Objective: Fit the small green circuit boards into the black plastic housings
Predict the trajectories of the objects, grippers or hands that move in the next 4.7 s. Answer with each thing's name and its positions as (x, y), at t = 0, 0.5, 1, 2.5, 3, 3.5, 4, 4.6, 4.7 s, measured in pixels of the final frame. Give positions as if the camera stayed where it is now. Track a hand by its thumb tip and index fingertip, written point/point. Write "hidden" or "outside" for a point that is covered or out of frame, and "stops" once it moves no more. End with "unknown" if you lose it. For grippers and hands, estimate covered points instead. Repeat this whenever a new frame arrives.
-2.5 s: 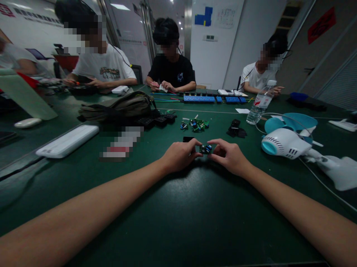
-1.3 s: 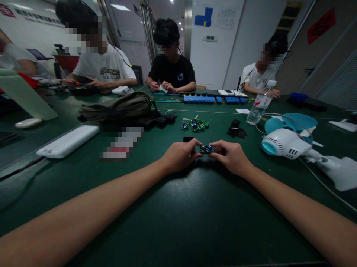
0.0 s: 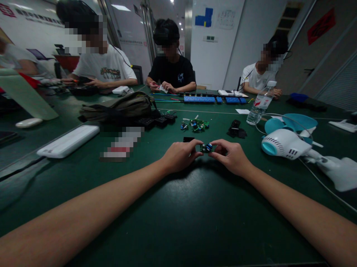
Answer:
left hand: (200, 154)/(202, 143) (201, 153)/(202, 143) (200, 154)/(202, 142) (200, 154)/(200, 145) (200, 154)/(200, 146) (189, 148)/(188, 135) (187, 147)/(191, 139) (191, 148)/(190, 138) (192, 148)/(191, 140)

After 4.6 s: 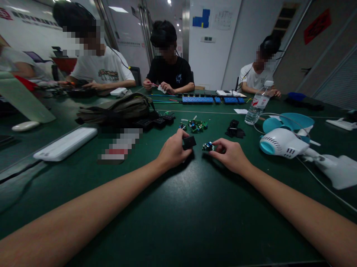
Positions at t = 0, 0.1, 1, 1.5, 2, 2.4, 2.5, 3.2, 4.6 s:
small green circuit board: (208, 147) (208, 147) (207, 150) (207, 149) (209, 150) (209, 153) stops
right hand: (209, 153)/(211, 148) (209, 152)/(211, 148) (210, 152)/(211, 156) (211, 153)/(211, 150) (213, 153)/(213, 150) (216, 152)/(214, 151) (216, 152)/(214, 151) (215, 152)/(211, 150) (213, 157)/(212, 156)

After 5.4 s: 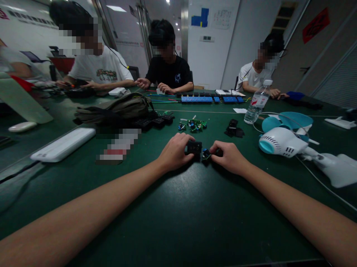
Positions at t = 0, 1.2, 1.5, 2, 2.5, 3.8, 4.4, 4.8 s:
small green circuit board: (206, 154) (209, 146) (209, 146) (209, 146) (209, 146) (210, 146) (207, 152) (207, 152)
right hand: (212, 156)/(211, 156) (213, 151)/(215, 151) (214, 151)/(216, 152) (215, 150)/(217, 152) (215, 150)/(217, 152) (214, 150)/(216, 151) (212, 153)/(213, 152) (212, 153)/(213, 152)

